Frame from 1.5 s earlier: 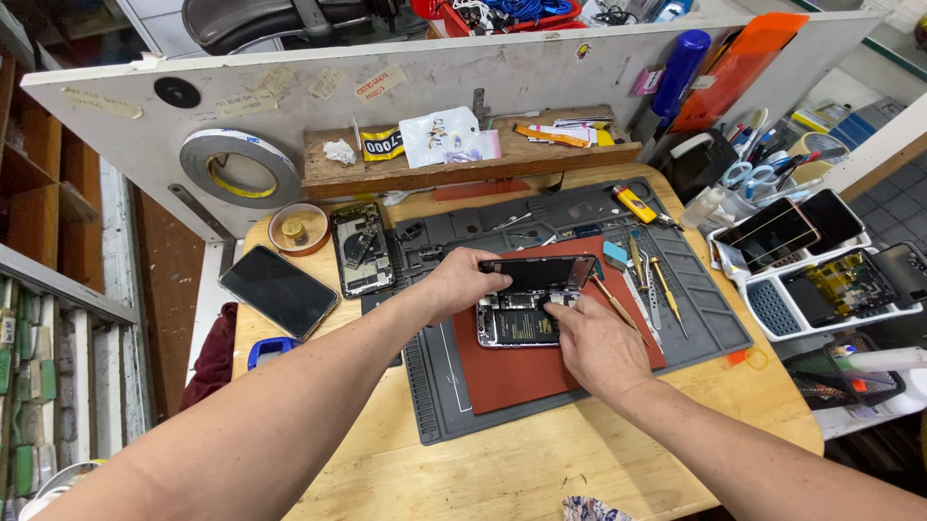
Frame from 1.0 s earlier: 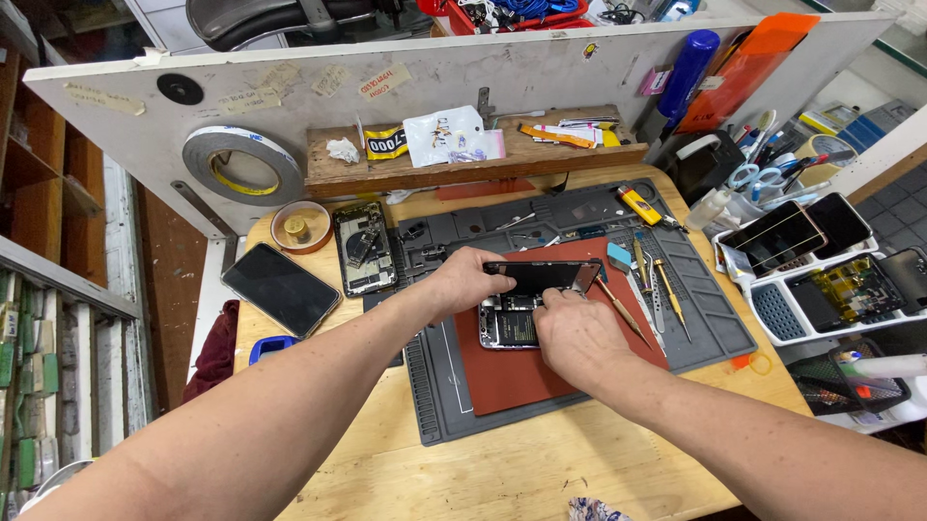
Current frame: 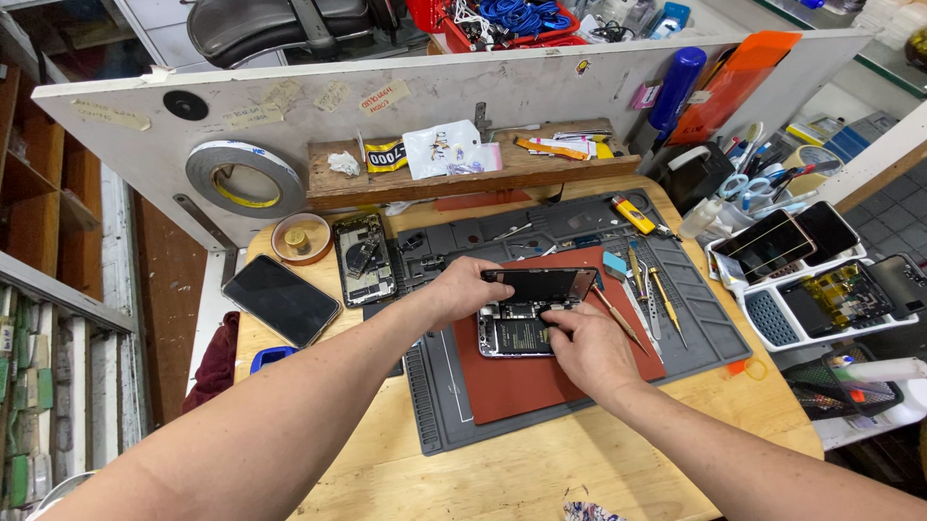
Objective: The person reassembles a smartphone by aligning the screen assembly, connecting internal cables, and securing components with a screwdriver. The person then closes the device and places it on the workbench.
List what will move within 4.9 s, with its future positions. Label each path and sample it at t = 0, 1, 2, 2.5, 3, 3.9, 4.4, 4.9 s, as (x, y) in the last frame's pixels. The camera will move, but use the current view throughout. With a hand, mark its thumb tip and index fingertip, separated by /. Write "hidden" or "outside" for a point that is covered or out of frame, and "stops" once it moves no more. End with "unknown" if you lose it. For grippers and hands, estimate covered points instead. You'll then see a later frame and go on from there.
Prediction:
opened smartphone with hinged screen: (529, 311) (525, 306) (549, 322) (550, 320) (545, 315) (527, 313) stops
small silver metal connector bracket: hidden hidden (584, 220) (582, 228) (611, 268) (523, 316) stops
left hand: (512, 293)/(503, 300) (503, 303)/(518, 294) (531, 283)/(523, 295) (532, 278)/(522, 292) (527, 268)/(523, 286) (515, 257)/(517, 283) (507, 250)/(512, 275) (511, 252)/(509, 270)
right hand: (553, 333)/(546, 318) (524, 339)/(511, 320) (601, 223)/(595, 213) (591, 224)/(588, 214) (629, 278)/(629, 269) (543, 325)/(538, 317) (532, 324)/(535, 313) (527, 318)/(537, 320)

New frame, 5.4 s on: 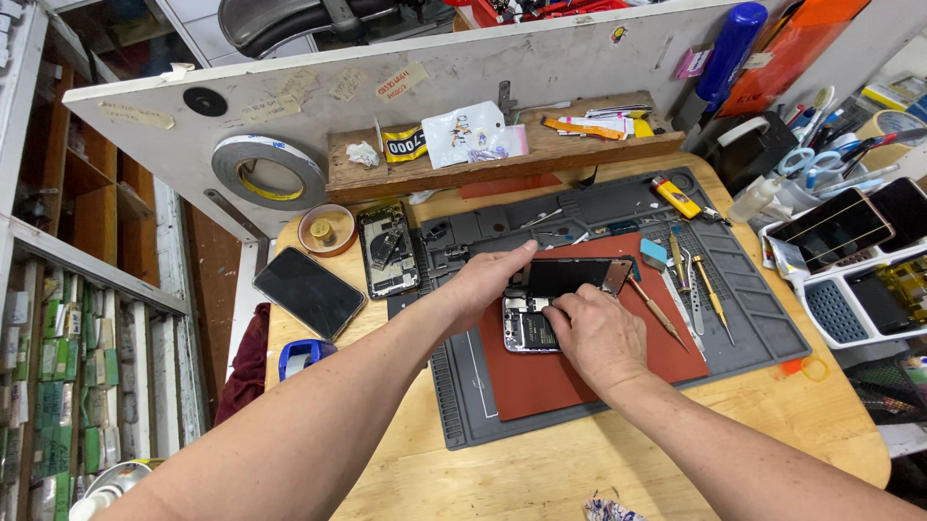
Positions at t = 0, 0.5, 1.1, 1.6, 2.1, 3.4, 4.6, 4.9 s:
opened smartphone with hinged screen: (547, 301) (549, 303) (553, 305) (549, 304) (547, 308) (564, 304) (557, 280) (553, 279)
small silver metal connector bracket: (539, 304) (542, 304) (554, 299) (543, 307) (538, 308) (546, 290) (546, 290) (546, 281)
left hand: (533, 245)/(540, 266) (534, 245)/(536, 263) (532, 245)/(536, 268) (531, 243)/(539, 268) (533, 247)/(536, 270) (532, 238)/(538, 254) (523, 229)/(532, 242) (526, 227)/(536, 245)
right hand: (549, 310)/(560, 313) (558, 316)/(560, 306) (572, 311)/(577, 308) (564, 324)/(559, 312) (550, 322)/(546, 311) (578, 354)/(587, 303) (593, 288)/(604, 262) (559, 296)/(568, 280)

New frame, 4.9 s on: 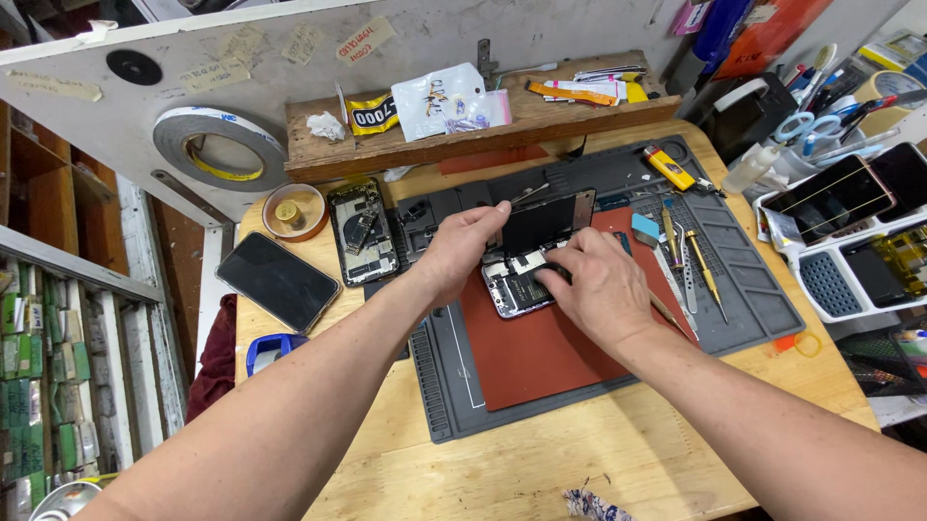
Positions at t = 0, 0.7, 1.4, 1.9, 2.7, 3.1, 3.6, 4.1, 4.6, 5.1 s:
rose-gold precision screwdriver with red cap: (665, 310) (665, 310) (665, 310) (665, 310) (665, 310) hidden hidden hidden hidden (641, 281)
right hand: (542, 277)/(551, 260) (534, 261)/(545, 253) (581, 270)/(593, 250) (535, 265)/(534, 259) (539, 263)/(536, 257) (547, 263)/(539, 261) (547, 265)/(539, 261) (544, 275)/(528, 268) (550, 265)/(540, 251) (628, 287)/(636, 277)

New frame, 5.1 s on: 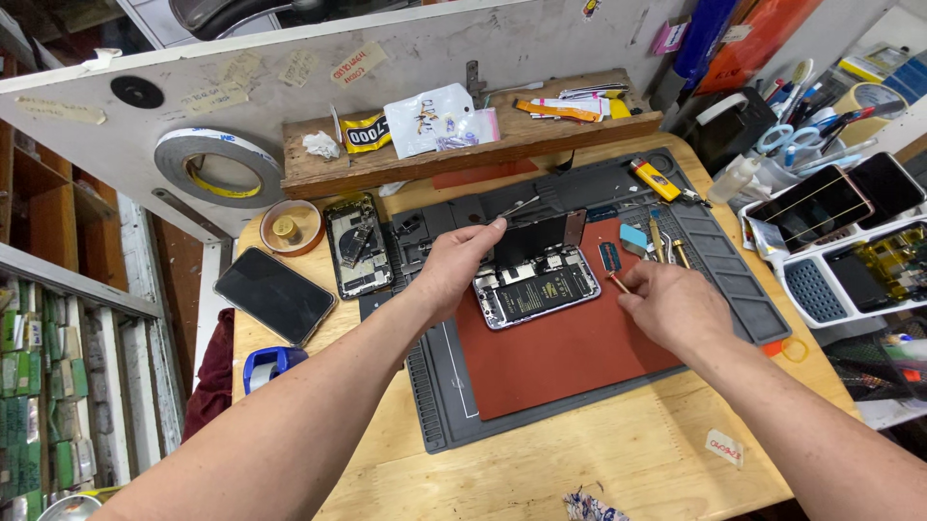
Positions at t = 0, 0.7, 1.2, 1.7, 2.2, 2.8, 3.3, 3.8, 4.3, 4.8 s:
rose-gold precision screwdriver with red cap: (629, 292) (607, 271) (580, 267) (590, 268) (588, 265) (588, 265) (583, 265) (584, 265) (646, 217) (628, 169)
right hand: (619, 297)/(627, 287) (600, 261)/(591, 255) (596, 242)/(584, 262) (571, 262)/(572, 262) (566, 261)/(566, 263) (565, 261)/(567, 262) (560, 264)/(564, 262) (561, 263)/(564, 262) (640, 205)/(638, 210) (613, 174)/(646, 155)

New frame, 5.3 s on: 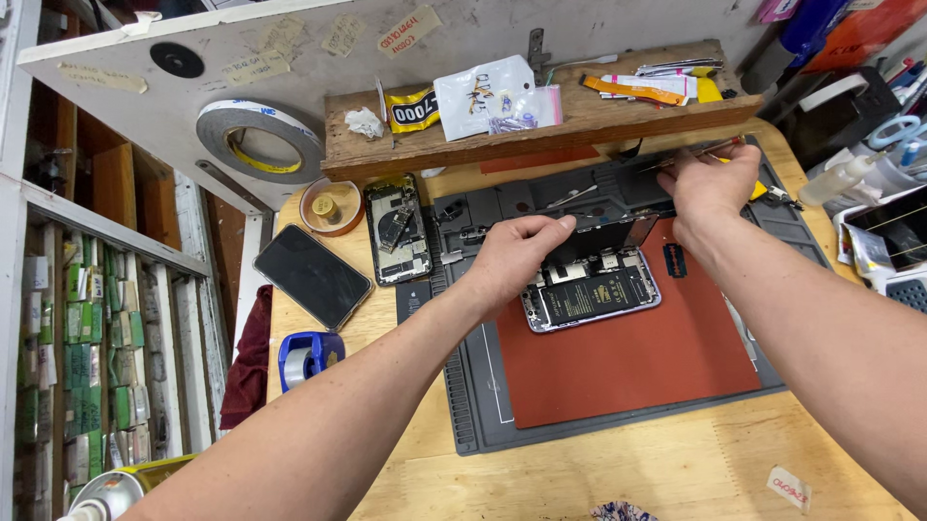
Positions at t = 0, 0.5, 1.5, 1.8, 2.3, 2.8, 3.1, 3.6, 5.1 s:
rose-gold precision screwdriver with red cap: (698, 153) (700, 169) (625, 174) (631, 174) (630, 173) (630, 174) (629, 174) (630, 176) (620, 249)
left hand: (572, 221)/(577, 242) (568, 225)/(571, 219) (571, 224)/(566, 224) (572, 223)/(565, 225) (574, 222)/(564, 223) (575, 222)/(565, 221) (574, 224)/(564, 223) (574, 224)/(563, 219) (558, 279)/(555, 224)
right hand: (678, 153)/(713, 146) (689, 168)/(755, 136) (607, 170)/(665, 116) (614, 169)/(672, 117) (615, 172)/(675, 117) (618, 169)/(677, 120) (615, 171)/(673, 120) (616, 172)/(675, 120) (603, 258)/(628, 207)

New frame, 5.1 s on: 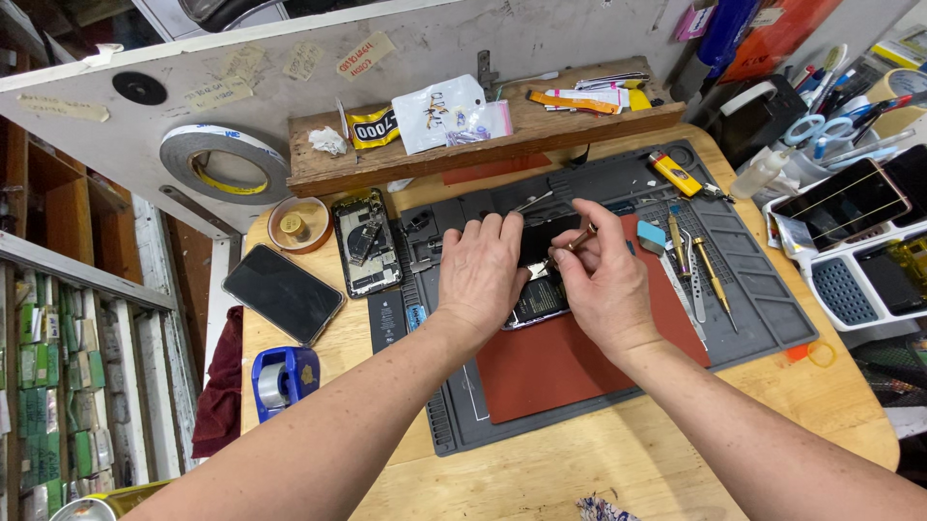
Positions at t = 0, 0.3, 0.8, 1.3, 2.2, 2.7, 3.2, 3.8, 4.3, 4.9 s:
opened smartphone with hinged screen: (540, 276) (539, 276) (538, 276) (535, 276) (534, 276) (533, 280) (550, 275) (554, 274) stops
rose-gold precision screwdriver with red cap: (574, 243) (573, 244) (573, 245) (559, 256) (547, 240) (542, 248) (679, 169) (646, 165) (600, 177) (583, 176)
left hand: (522, 276)/(515, 226) (522, 276)/(514, 228) (521, 277)/(514, 228) (521, 276)/(514, 225) (516, 275)/(512, 226) (518, 277)/(514, 227) (529, 272)/(514, 227) (520, 222)/(515, 212) (538, 217)/(530, 210) (537, 210)/(525, 207)
right hand: (560, 253)/(577, 205) (559, 255)/(576, 207) (560, 255)/(576, 208) (547, 264)/(554, 232) (537, 250)/(532, 212) (533, 262)/(527, 218) (673, 162)/(714, 137) (639, 160)/(670, 141) (605, 173)/(637, 138) (585, 172)/(610, 135)

